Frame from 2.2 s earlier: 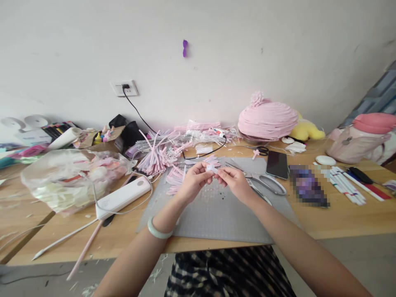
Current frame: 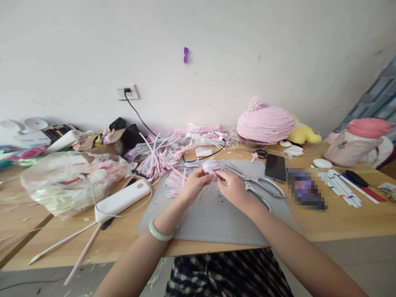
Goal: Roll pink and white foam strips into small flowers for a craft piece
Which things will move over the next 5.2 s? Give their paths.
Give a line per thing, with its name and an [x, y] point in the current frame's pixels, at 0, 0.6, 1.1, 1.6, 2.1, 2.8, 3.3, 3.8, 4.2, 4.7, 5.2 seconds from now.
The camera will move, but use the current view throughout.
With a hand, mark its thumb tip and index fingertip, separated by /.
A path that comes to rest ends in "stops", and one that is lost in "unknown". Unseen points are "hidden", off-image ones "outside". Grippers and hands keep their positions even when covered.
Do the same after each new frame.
small pink and white foam strip flower: [210, 171] [211, 177] [211, 181] [213, 175] [213, 176] [213, 175] [212, 177] [212, 178] [211, 172] stops
left hand: [215, 176]/[214, 174] [213, 176]/[211, 180] [213, 180]/[209, 183] [212, 178]/[210, 179] [212, 184]/[212, 180] [208, 175]/[208, 178] [210, 182]/[210, 180] [208, 178]/[208, 180] [210, 173]/[208, 177] [209, 180]/[210, 180] [210, 175]/[208, 180]
right hand: [216, 179]/[210, 174] [219, 178]/[210, 174] [217, 181]/[214, 186] [216, 175]/[214, 176] [221, 174]/[213, 171] [216, 174]/[213, 180] [220, 173]/[211, 169] [216, 176]/[216, 185] [218, 172]/[212, 165] [221, 176]/[210, 176] [221, 173]/[213, 172]

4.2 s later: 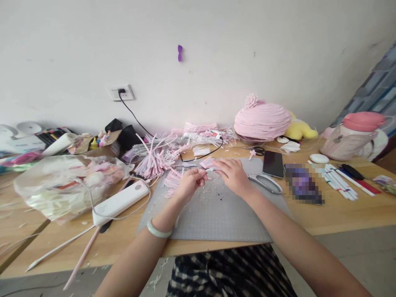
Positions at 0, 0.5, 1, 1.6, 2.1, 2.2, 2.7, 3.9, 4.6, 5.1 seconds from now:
left hand: [208, 172]/[206, 176] [207, 179]/[208, 178] [208, 174]/[206, 178] [206, 168]/[202, 174] [207, 169]/[208, 175] [207, 168]/[208, 173] [213, 171]/[213, 167] [206, 173]/[207, 178] [201, 164]/[205, 174] [206, 168]/[207, 168]
right hand: [216, 171]/[210, 164] [219, 174]/[208, 175] [219, 171]/[211, 171] [216, 171]/[211, 173] [214, 171]/[213, 180] [215, 170]/[213, 177] [212, 172]/[213, 180] [215, 175]/[218, 180] [216, 178]/[216, 184] [217, 172]/[221, 178]

